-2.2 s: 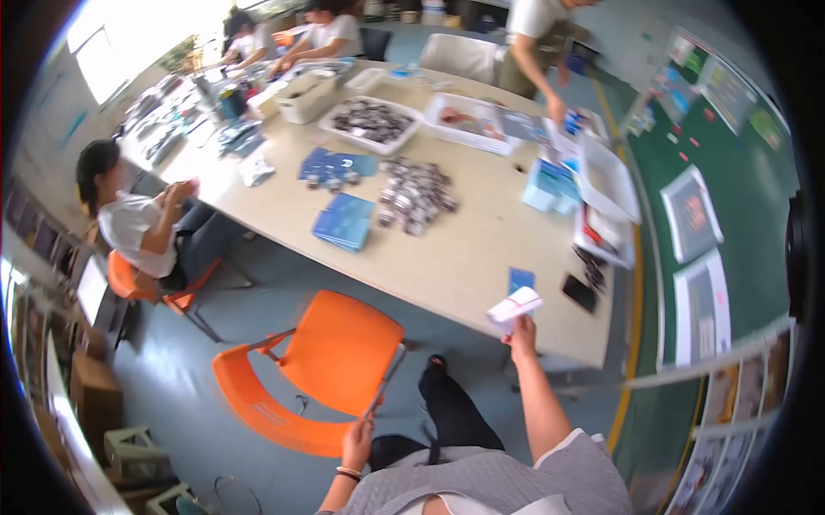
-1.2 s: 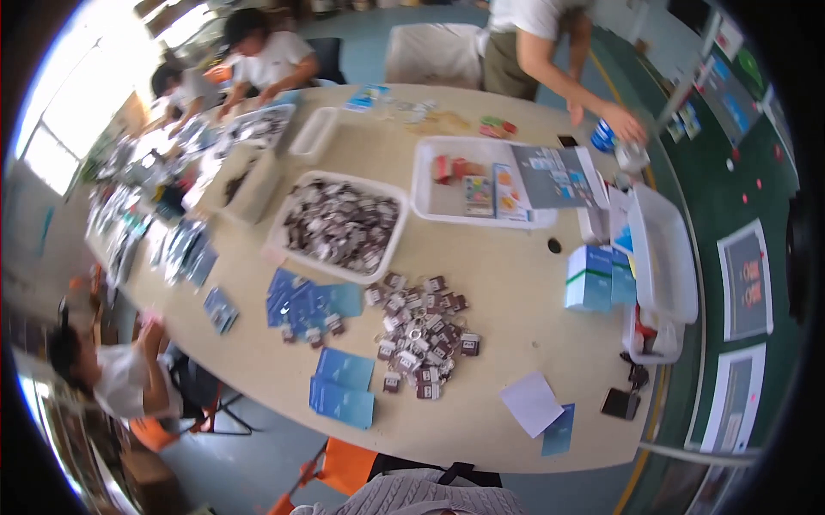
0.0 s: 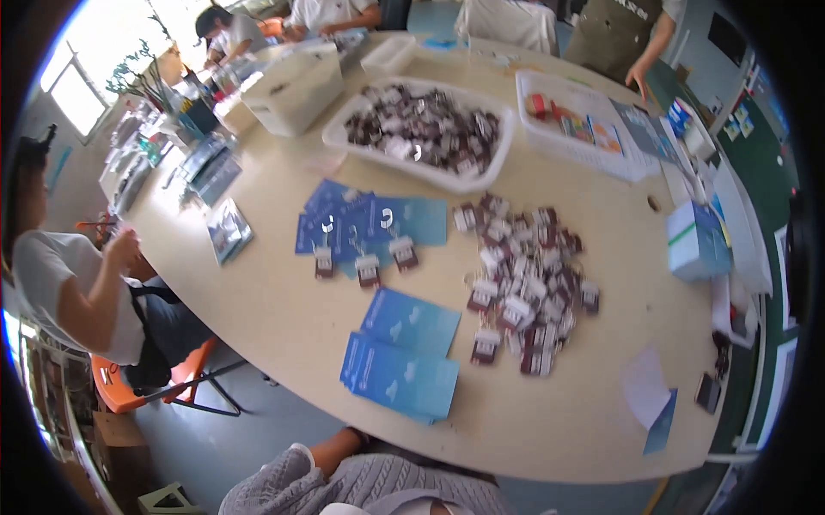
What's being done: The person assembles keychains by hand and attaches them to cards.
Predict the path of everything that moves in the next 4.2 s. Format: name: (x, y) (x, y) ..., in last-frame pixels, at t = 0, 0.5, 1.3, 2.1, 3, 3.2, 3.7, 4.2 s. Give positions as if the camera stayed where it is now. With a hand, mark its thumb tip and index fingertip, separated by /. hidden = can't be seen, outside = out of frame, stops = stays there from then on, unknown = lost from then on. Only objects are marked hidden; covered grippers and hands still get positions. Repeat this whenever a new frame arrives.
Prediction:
blue backing card: (411, 322) (411, 322) (411, 322) (410, 322) (442, 341) (444, 338) (454, 335) (459, 337)
brown panda keychain: (485, 348) (485, 348) (485, 348) (504, 332) (470, 367) (462, 375) (458, 377) hidden
left hand: (390, 410)/(392, 398) (343, 416)/(361, 387) (403, 322)/(412, 276) (381, 329)/(390, 291) (444, 329)/(447, 323) (437, 329)/(443, 319) (440, 308)/(456, 295) (437, 315)/(452, 291)
right hand: (460, 428)/(467, 417) (454, 468)/(446, 454) (493, 324)/(505, 312) (503, 326)/(513, 327) (458, 324)/(463, 315) (455, 328)/(459, 323) (457, 330)/(457, 321) (451, 337)/(453, 333)

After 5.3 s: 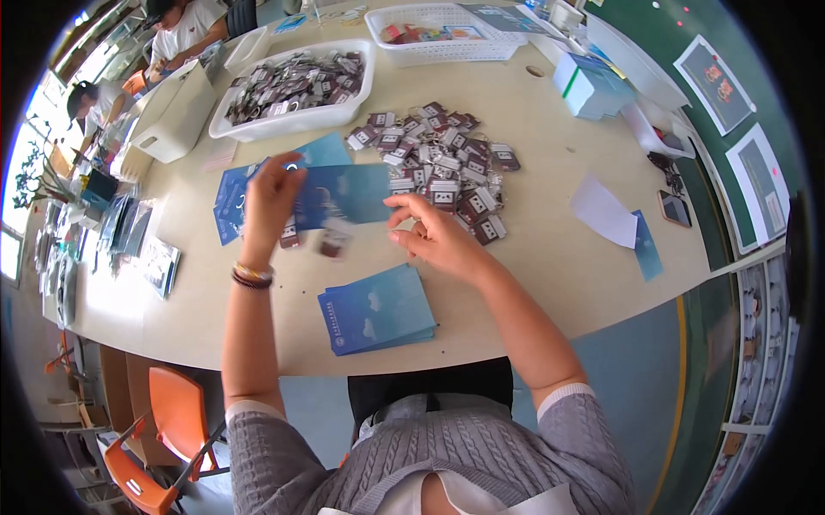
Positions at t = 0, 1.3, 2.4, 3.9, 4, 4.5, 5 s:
blue backing card: (338, 196) (280, 153) stops
brown panda keychain: (334, 239) (258, 192) stops
blue backing card: (379, 308) (379, 291) (389, 245) (378, 261) (375, 264) (377, 228) (371, 255)
brown panda keychain: (489, 229) (502, 237) hidden (410, 287) (416, 295) (410, 281) (415, 274)
left hand: (302, 175)/(301, 159) (331, 261)/(329, 270) (352, 247)/(352, 219) (341, 242)/(349, 213) (350, 243)/(357, 212) (356, 250)/(351, 215) (328, 237)/(328, 198)
right hand: (398, 233)/(394, 208) (496, 177)/(481, 184) (378, 256)/(386, 253) (377, 260)/(377, 247) (376, 263)/(377, 252) (386, 243)/(387, 235) (410, 214)/(423, 182)

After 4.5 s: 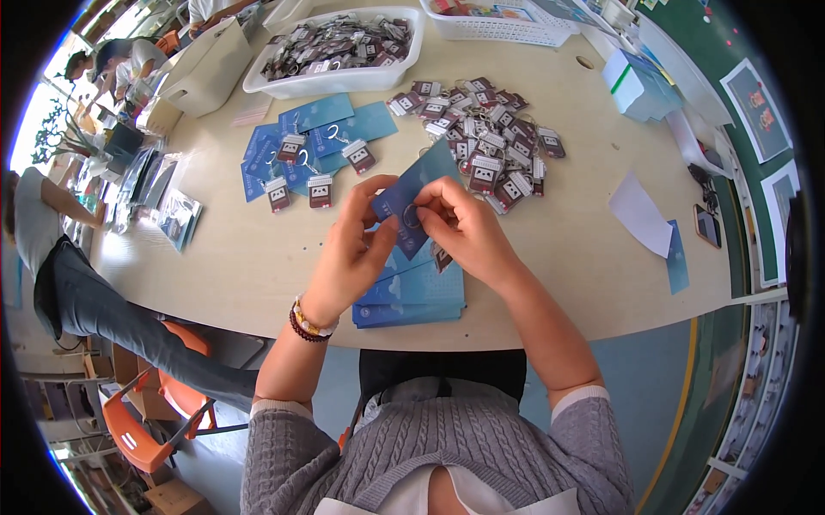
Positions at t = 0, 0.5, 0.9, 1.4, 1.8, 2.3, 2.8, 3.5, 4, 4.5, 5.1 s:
blue backing card: (415, 196) (407, 223) (413, 194) (391, 182) (395, 166) (395, 196) (316, 155) (304, 141) stops
brown panda keychain: (442, 256) (447, 252) (350, 238) (338, 212) (410, 214) (401, 235) (322, 160) (312, 145) stops
left hand: (390, 216)/(388, 179) (361, 200)/(366, 158) (341, 176)/(367, 168) (370, 205)/(374, 182) (381, 239)/(356, 199) (399, 182)/(399, 171) (301, 117)/(247, 107) (346, 150)/(337, 126) (350, 155)/(347, 143) (330, 162)/(331, 151) (400, 326)/(397, 246)
right hand: (422, 213)/(423, 205) (451, 186)/(467, 154) (461, 188)/(450, 192) (440, 210)/(436, 203) (434, 206)/(424, 199) (440, 210)/(425, 211) (446, 192)/(439, 172) (446, 202)/(438, 183) (413, 249)/(412, 213) (398, 268)/(397, 218) (461, 194)/(468, 171)

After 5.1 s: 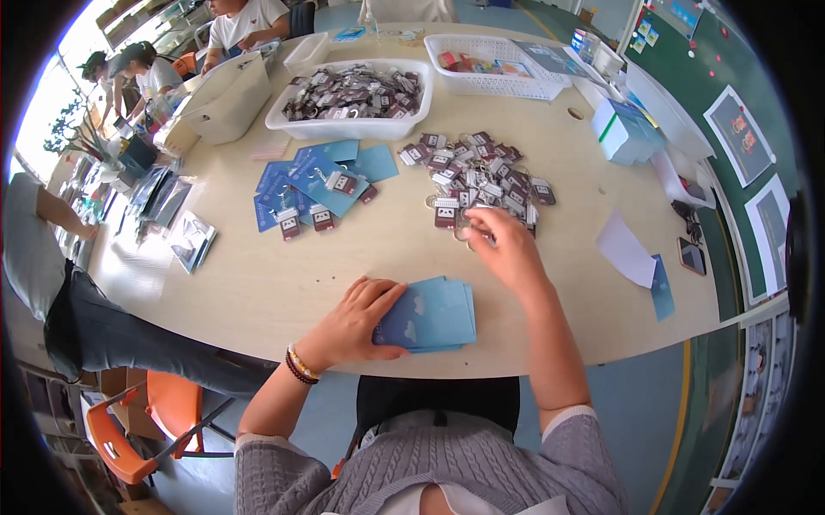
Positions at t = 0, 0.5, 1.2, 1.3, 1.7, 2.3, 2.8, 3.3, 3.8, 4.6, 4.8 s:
blue backing card: (423, 313) (423, 313) (439, 299) (446, 299) (422, 272) (413, 304) (416, 304) (420, 300) (331, 186) (332, 198) (332, 198)
brown panda keychain: hidden hidden (508, 236) (513, 251) (488, 288) (448, 330) (431, 330) (428, 320) (319, 233) stops
left hand: (404, 356)/(403, 283) (414, 344)/(418, 278) (413, 290)/(404, 288) (419, 288)/(404, 293) (393, 245)/(395, 249) (392, 265)/(392, 263) (392, 275)/(410, 262) (391, 285)/(396, 257) (290, 165)/(284, 149) (335, 263)/(329, 233) (252, 264)/(245, 242)
right hand: (462, 238)/(469, 217) (490, 193)/(500, 179) (519, 202)/(522, 206) (528, 208)/(531, 212) (477, 232)/(467, 240) (418, 295)/(418, 286) (410, 298)/(408, 292) (419, 297)/(423, 289) (441, 275)/(442, 250) (342, 253)/(340, 229) (312, 228)/(314, 220)

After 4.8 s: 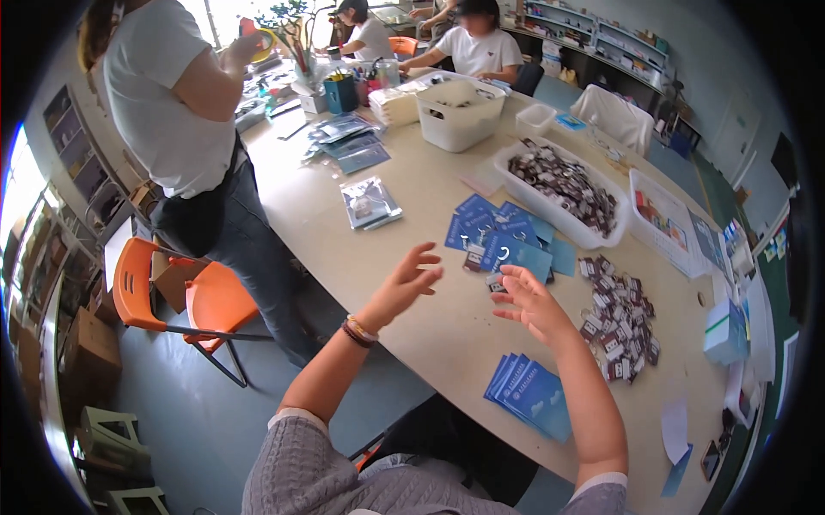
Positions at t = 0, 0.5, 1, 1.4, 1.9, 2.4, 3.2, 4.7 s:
blue backing card: (539, 398) (539, 398) (539, 398) (539, 398) (539, 398) (539, 398) (546, 394) (565, 378)
left hand: (438, 268)/(435, 245) (363, 244)/(369, 248) (379, 214)/(383, 215) (374, 238)/(384, 246) (436, 274)/(445, 272) (514, 377)/(516, 345) (523, 374)/(538, 345) (553, 345)/(564, 336)
right hand: (506, 277)/(500, 269) (405, 230)/(403, 244) (411, 220)/(410, 228) (383, 235)/(382, 244) (519, 253)/(516, 260) (596, 316)/(596, 316) (594, 366)/(594, 363) (557, 372)/(564, 367)

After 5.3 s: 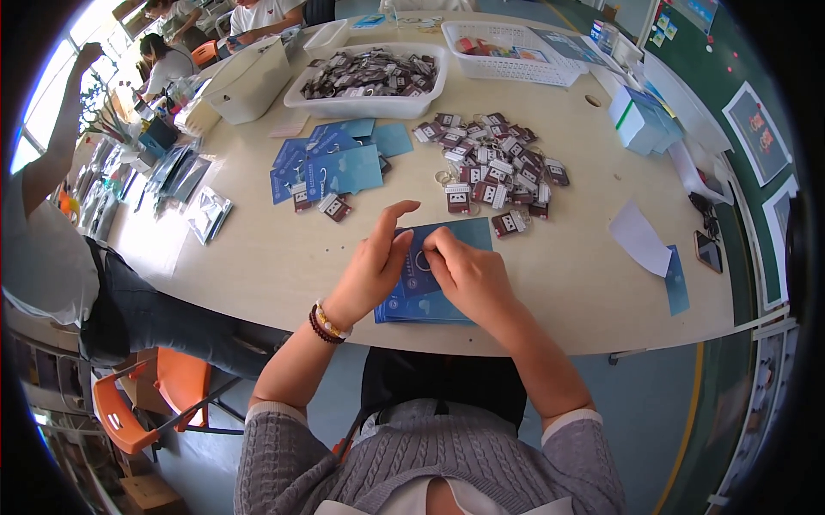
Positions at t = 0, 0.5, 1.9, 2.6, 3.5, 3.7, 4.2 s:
blue backing card: (442, 256) (433, 264) (357, 178) (357, 178) (357, 178) (357, 178) hidden
brown panda keychain: hidden (458, 284) hidden (369, 200) (369, 200) hidden hidden
blue backing card: (428, 308) (428, 308) (429, 229) (439, 227) (431, 222) (384, 197) (349, 165)
brown panda keychain: hidden hidden (529, 178) hidden (462, 244) (371, 239) (340, 199)
left hand: (407, 238)/(414, 205) (393, 232)/(404, 204) (404, 205)/(406, 210) (423, 207)/(434, 191) (411, 208)/(421, 193) (350, 163)/(363, 166) (417, 279)/(409, 230)
right hand: (430, 255)/(438, 249) (439, 260)/(447, 251) (545, 133)/(532, 134) (432, 232)/(442, 226) (447, 225)/(457, 220) (512, 182)/(517, 182) (502, 188)/(519, 184)

